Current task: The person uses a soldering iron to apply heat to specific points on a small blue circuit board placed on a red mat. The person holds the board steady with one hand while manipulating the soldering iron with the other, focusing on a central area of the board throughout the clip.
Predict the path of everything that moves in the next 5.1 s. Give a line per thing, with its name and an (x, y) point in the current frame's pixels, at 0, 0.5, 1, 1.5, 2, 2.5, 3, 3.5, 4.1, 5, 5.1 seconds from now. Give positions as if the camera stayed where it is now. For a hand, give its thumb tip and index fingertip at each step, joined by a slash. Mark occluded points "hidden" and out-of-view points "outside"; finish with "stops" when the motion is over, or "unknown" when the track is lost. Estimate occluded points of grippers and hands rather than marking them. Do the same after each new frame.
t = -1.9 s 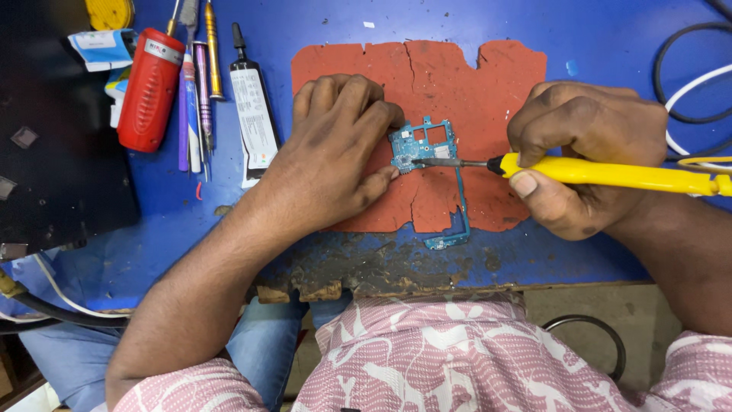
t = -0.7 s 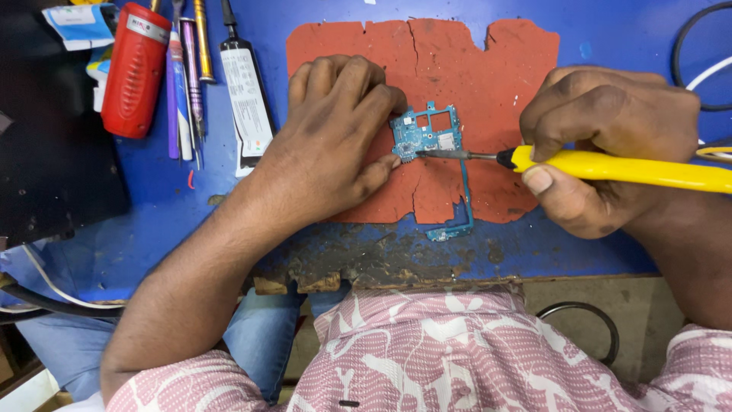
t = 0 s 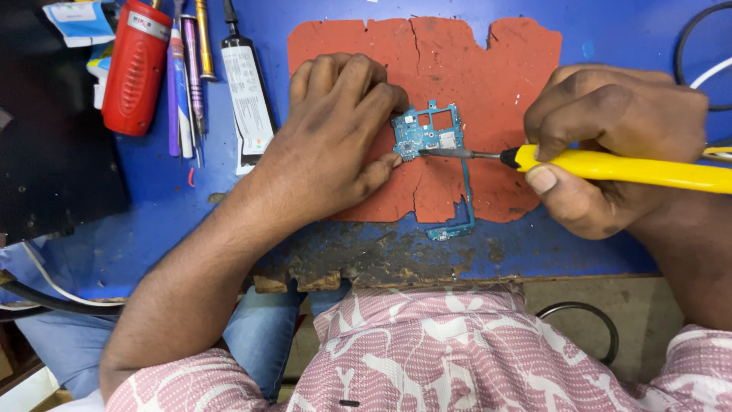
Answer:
yellow soldering iron: (599, 165) (601, 168) (603, 164) (602, 163) (601, 164) (599, 161) (600, 162) (604, 160) (605, 157) stops
right hand: (523, 155)/(550, 138) (527, 157)/(555, 140) (525, 156)/(551, 140) (524, 156)/(551, 136) (522, 157)/(550, 137) (521, 152)/(549, 133) (523, 151)/(552, 130) (528, 149)/(556, 126) (530, 149)/(559, 127) (526, 152)/(551, 138) (531, 145)/(558, 123)

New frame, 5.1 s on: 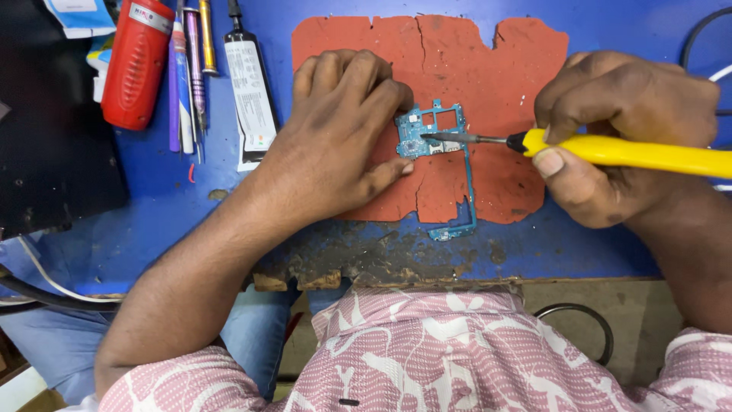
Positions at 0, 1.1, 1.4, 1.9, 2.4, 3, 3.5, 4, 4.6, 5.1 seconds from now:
yellow soldering iron: (610, 150) (622, 112) (626, 114) (635, 128) (631, 124) (640, 127) (636, 136) (624, 137) stops
right hand: (534, 142)/(560, 121) (555, 114)/(571, 93) (553, 116)/(567, 99) (553, 123)/(566, 108) (557, 121)/(570, 107) (556, 124)/(569, 109) (552, 125)/(566, 111) (547, 127)/(560, 112) stops

